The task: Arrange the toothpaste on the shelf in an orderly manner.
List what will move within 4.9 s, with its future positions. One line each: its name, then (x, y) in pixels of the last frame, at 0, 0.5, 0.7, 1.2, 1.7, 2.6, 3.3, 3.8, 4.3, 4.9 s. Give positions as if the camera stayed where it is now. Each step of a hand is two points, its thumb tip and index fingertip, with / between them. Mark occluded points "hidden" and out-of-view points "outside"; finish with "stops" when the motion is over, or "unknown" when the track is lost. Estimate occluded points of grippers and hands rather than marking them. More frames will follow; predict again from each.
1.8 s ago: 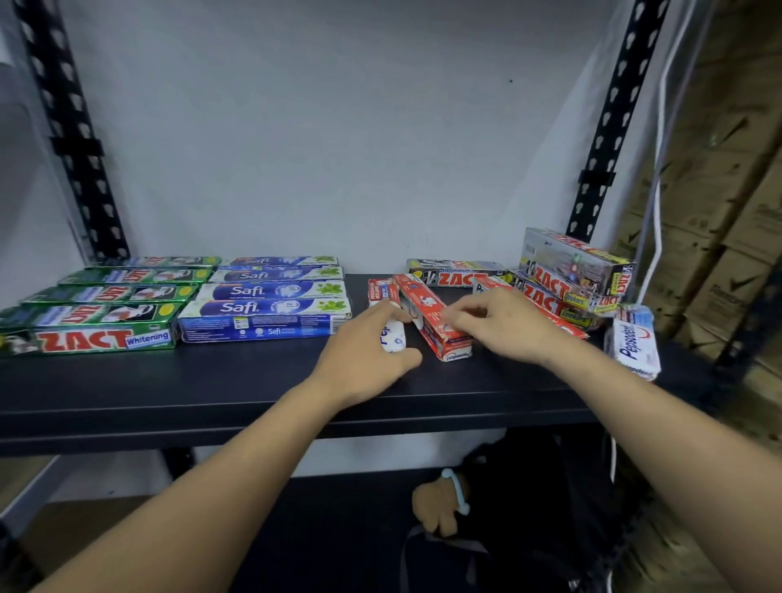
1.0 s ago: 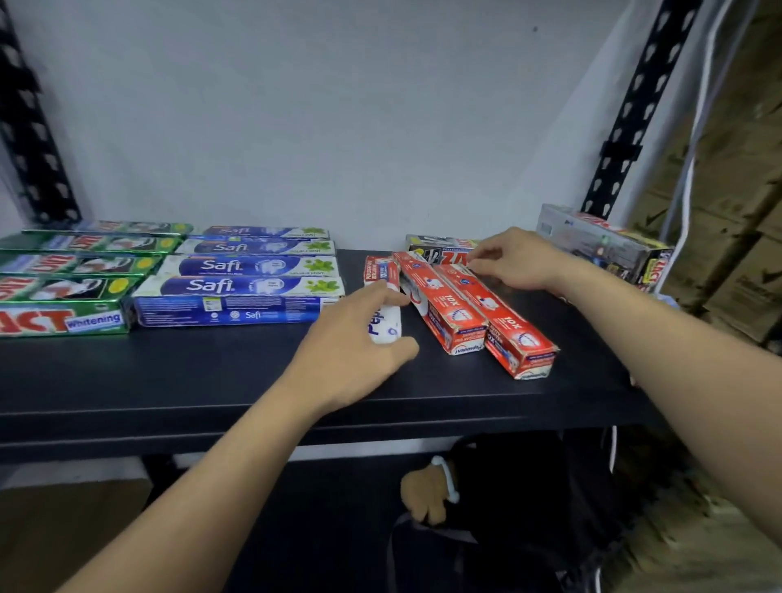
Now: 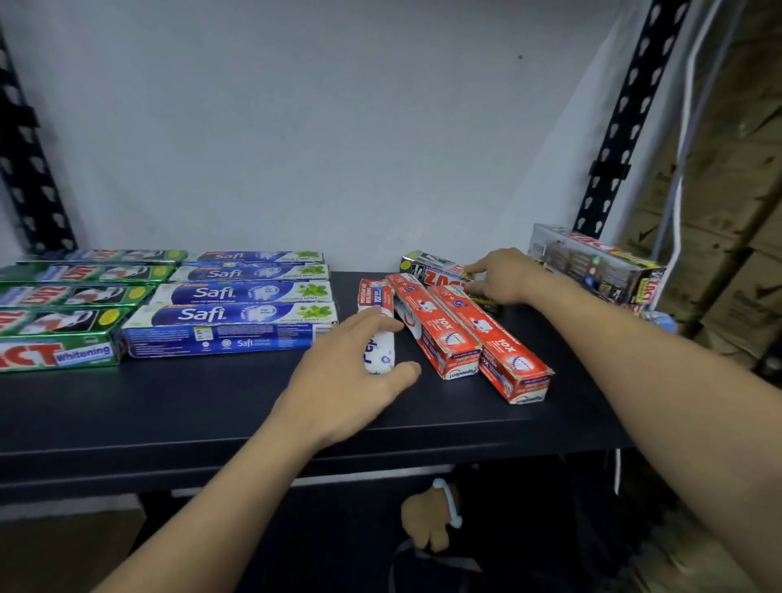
red and white Pepsodent toothpaste box: (376, 323) (377, 326) (376, 327) (374, 327) (377, 359) (335, 356) (398, 251) (393, 277) (383, 269) (372, 267)
red and white Pepsodent toothpaste box: (431, 324) (431, 324) (431, 324) (432, 320) (450, 319) hidden (451, 342) stops
red and white Pepsodent toothpaste box: (487, 340) (487, 340) (487, 340) (486, 317) (523, 320) (537, 333) stops
black and silver Zact Smokers toothpaste box: (447, 276) (507, 306) (512, 310) (544, 311) stops
left hand: (418, 364)/(408, 322) (410, 365)/(406, 322) (406, 364)/(405, 320) (395, 363)/(382, 309) (355, 394)/(354, 341) (289, 394)/(308, 329) (309, 334)/(284, 286) (311, 330)/(288, 295) stops
right hand: (462, 283)/(467, 270) (511, 320)/(537, 323) (516, 312)/(529, 308) (454, 355)/(448, 319) (491, 351)/(488, 327) (372, 386)/(356, 311) (427, 267)/(424, 239) (411, 287)/(407, 259) (401, 275)/(392, 250) (389, 269)/(377, 245)

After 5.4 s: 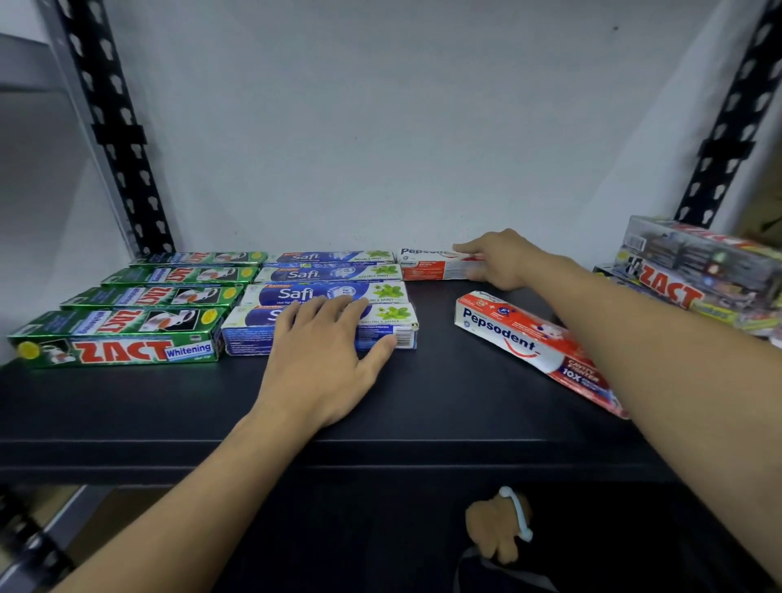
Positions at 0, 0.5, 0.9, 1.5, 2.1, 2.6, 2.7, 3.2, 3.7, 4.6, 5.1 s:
red and white Pepsodent toothpaste box: (540, 351) (536, 344) (534, 344) (527, 346) (508, 332) (472, 296) (468, 291) (464, 284) (461, 281) stops
right hand: (464, 272)/(458, 244) (554, 371)/(543, 326) (575, 354)/(570, 344) (592, 357)/(585, 364) (516, 358)/(536, 347) (516, 298)/(500, 277) (514, 295)/(496, 274) (483, 294)/(488, 268) (481, 291)/(509, 252) (481, 285)/(512, 259) (479, 285)/(511, 260)

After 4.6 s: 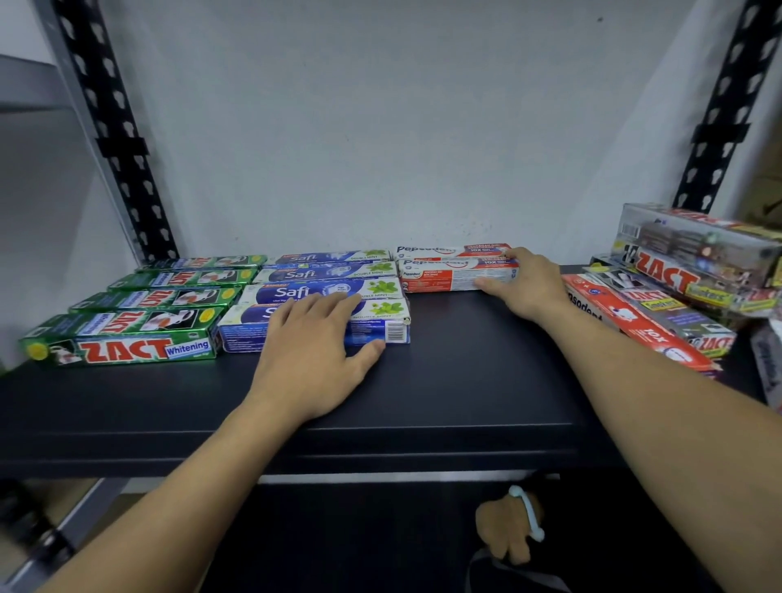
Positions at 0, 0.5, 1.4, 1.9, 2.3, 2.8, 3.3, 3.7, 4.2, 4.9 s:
red and white Pepsodent toothpaste box: (635, 324) (635, 324) (635, 324) (610, 311) (611, 331) (572, 352) (563, 351) (546, 335) (501, 302) (475, 291)
right hand: (477, 279)/(507, 253) (474, 279)/(507, 254) (477, 295)/(496, 253) (604, 360)/(614, 312) (651, 378)/(657, 347) (683, 341)/(662, 330) (647, 336)/(632, 340) (616, 358)/(593, 330) (544, 317)/(544, 288) (515, 305)/(515, 277)

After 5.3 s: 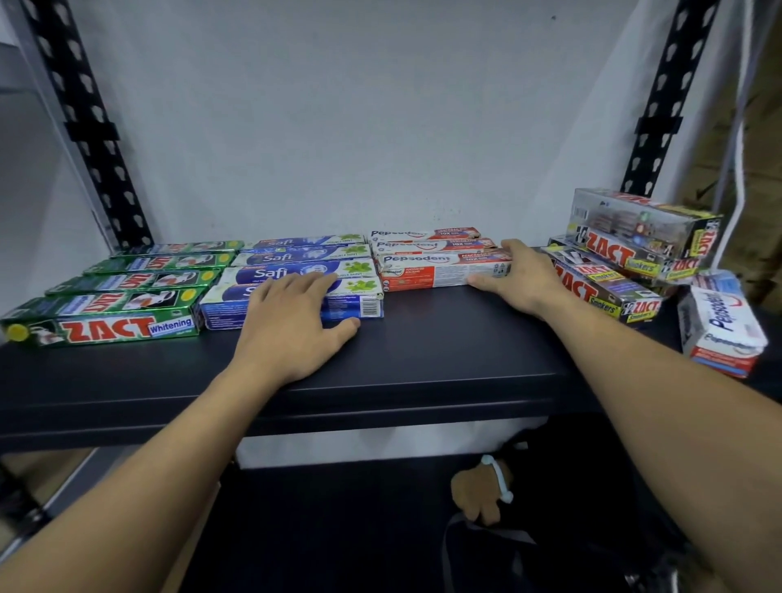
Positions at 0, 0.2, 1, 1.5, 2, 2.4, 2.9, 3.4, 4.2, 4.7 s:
white, red and blue Pepsodent toothpaste box: (721, 323) (721, 323) (721, 323) (721, 323) (721, 316) (754, 321) outside (693, 248) (474, 333) (472, 324)
right hand: (469, 279)/(501, 246) (467, 277)/(496, 258) (470, 279)/(502, 246) (510, 323)/(517, 317) (682, 339)/(726, 305) outside outside (744, 290)/(775, 249) (487, 380)/(465, 352) (510, 320)/(504, 274)

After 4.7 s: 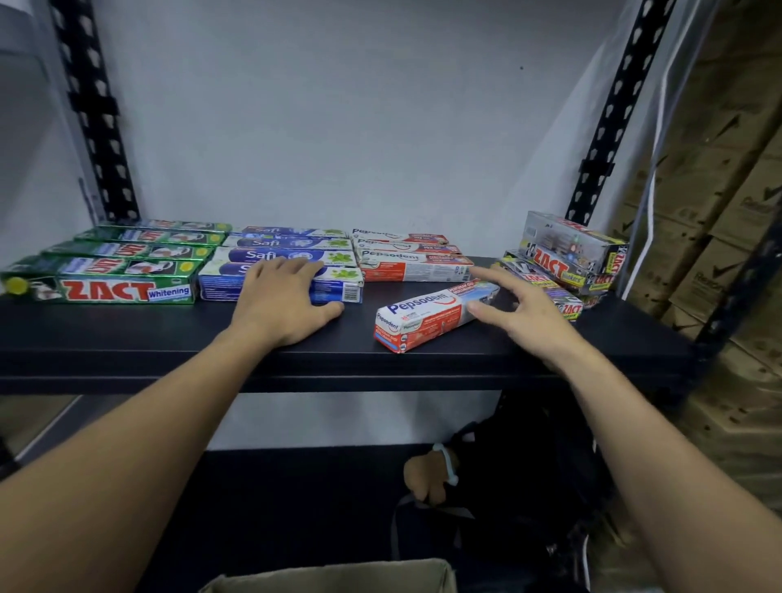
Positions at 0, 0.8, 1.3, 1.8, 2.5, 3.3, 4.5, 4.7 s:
white, red and blue Pepsodent toothpaste box: (436, 313) (441, 298) (439, 291) (430, 283) (427, 280) stops
black and silver Zact Smokers toothpaste box: (574, 242) (574, 242) (574, 242) (574, 242) (574, 242) (574, 242) (661, 254) (678, 310)
left hand: (343, 300)/(320, 259) (341, 297)/(322, 256) (357, 300)/(347, 255) (388, 283)/(371, 259) (378, 276)/(368, 254) (394, 289)/(389, 243) (485, 303)/(476, 264) (486, 303)/(474, 267)
right hand: (467, 310)/(466, 272) (476, 297)/(485, 278) (464, 291)/(476, 276) (452, 283)/(468, 268) (453, 281)/(480, 268) (459, 282)/(482, 259) (654, 273)/(694, 244) (665, 323)/(699, 295)

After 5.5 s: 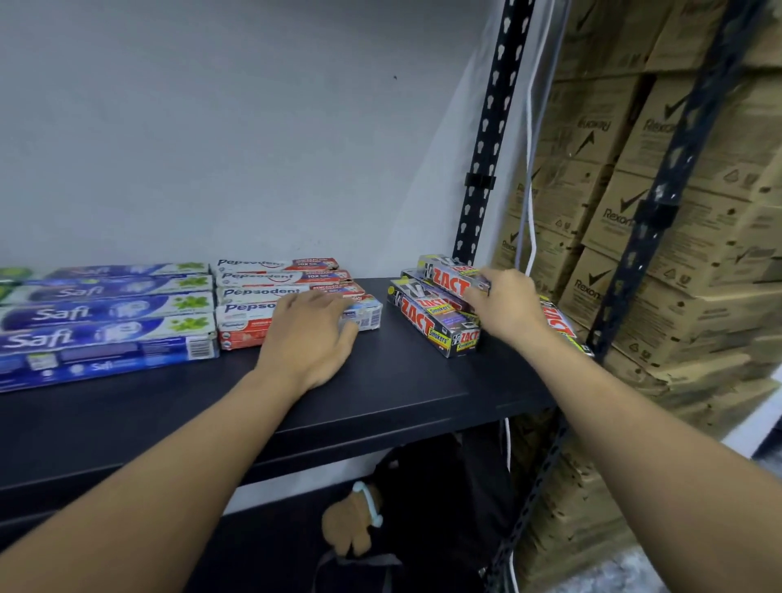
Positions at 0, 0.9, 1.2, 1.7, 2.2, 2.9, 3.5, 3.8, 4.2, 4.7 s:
black and silver Zact Smokers toothpaste box: (433, 315) (431, 311) (433, 319) (446, 327) stops
black and silver Zact Smokers toothpaste box: (462, 281) (415, 357) stops
black and silver Zact Smokers toothpaste box: (475, 319) (475, 319) (475, 319) (443, 293) (426, 281) (390, 272) stops
right hand: (473, 288)/(481, 298) (436, 304)/(444, 290) (448, 331)/(438, 315) (453, 311)/(458, 296) (449, 276)/(429, 266) (407, 271)/(394, 256) (398, 268)/(386, 254) (399, 270)/(389, 254) (402, 271)/(391, 256) (401, 279)/(390, 254)

